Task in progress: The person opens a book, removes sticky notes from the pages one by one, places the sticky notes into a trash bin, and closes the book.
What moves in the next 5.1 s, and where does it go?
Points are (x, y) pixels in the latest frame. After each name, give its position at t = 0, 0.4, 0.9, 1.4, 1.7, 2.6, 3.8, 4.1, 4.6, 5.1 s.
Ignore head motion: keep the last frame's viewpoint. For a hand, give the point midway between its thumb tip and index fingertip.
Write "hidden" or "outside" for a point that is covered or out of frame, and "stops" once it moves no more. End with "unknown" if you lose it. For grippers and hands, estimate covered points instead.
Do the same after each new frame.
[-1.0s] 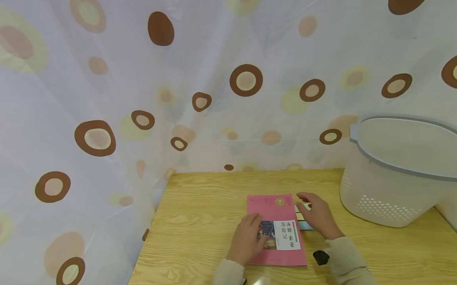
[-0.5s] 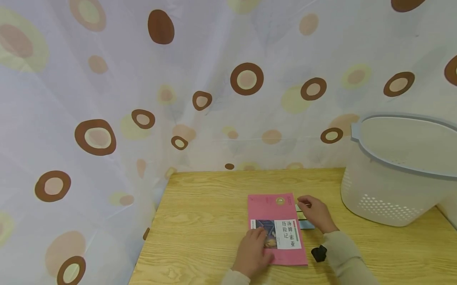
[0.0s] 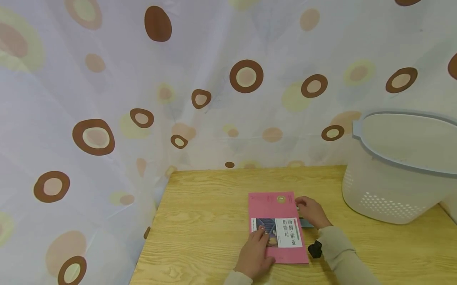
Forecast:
pink paperback book: (277, 227) (277, 227) (277, 226) (277, 225) (276, 224) (274, 224) (267, 226) stops
left hand: (274, 242) (274, 243) (275, 243) (275, 243) (275, 240) (280, 229) (243, 211) (256, 220) (257, 230) (263, 235)
right hand: (299, 199) (299, 199) (299, 196) (297, 196) (292, 203) (277, 220) (255, 241) (263, 239) (268, 244) (268, 248)

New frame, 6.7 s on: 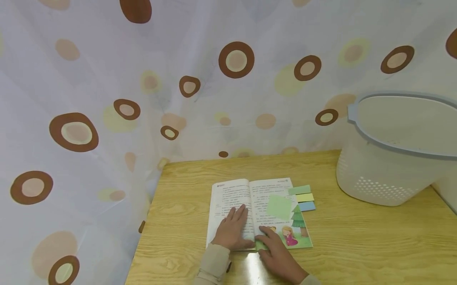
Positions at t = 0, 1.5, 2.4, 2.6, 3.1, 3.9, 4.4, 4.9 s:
right hand: (261, 240) (262, 238) (281, 206) (281, 205) (283, 202) (284, 198) stops

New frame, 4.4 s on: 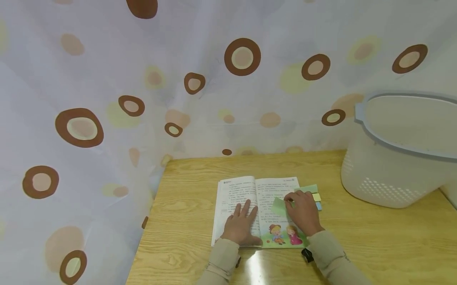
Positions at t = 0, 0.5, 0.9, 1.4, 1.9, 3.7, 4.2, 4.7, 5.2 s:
green square sticky note: (283, 206) (283, 206) (284, 207) (289, 203) (307, 178) hidden hidden hidden hidden
right hand: (288, 198) (290, 198) (294, 197) (301, 191) (322, 175) unknown

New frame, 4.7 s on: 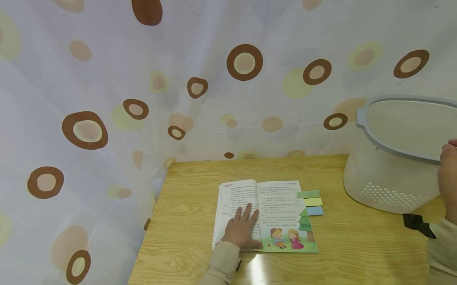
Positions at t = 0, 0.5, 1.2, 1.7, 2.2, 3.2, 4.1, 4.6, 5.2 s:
narrow green sticky tab: (308, 194) (308, 194) (308, 194) (308, 194) (305, 194) (303, 194) (315, 187) (353, 170) outside
right hand: (448, 138) (390, 152) (331, 173) (311, 187) (304, 187) (304, 190) (314, 185) (349, 166) outside

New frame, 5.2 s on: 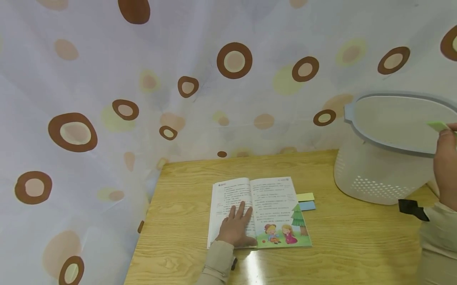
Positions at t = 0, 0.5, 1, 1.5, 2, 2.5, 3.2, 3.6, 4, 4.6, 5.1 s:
narrow green sticky tab: (442, 128) (437, 136) (432, 138) (426, 138) hidden hidden hidden hidden hidden hidden hidden
right hand: (451, 122) (442, 127) (430, 130) (430, 130) (427, 131) (418, 140) (334, 182) (308, 194) (299, 195) stops

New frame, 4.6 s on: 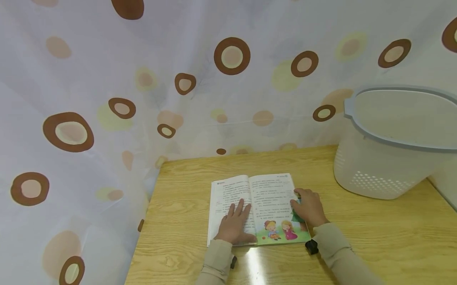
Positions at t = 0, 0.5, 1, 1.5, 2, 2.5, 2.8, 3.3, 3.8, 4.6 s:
right hand: (296, 193) (295, 192) (296, 190) (296, 189) (297, 185) (294, 188) (282, 193) (260, 208) (254, 215) (259, 221)

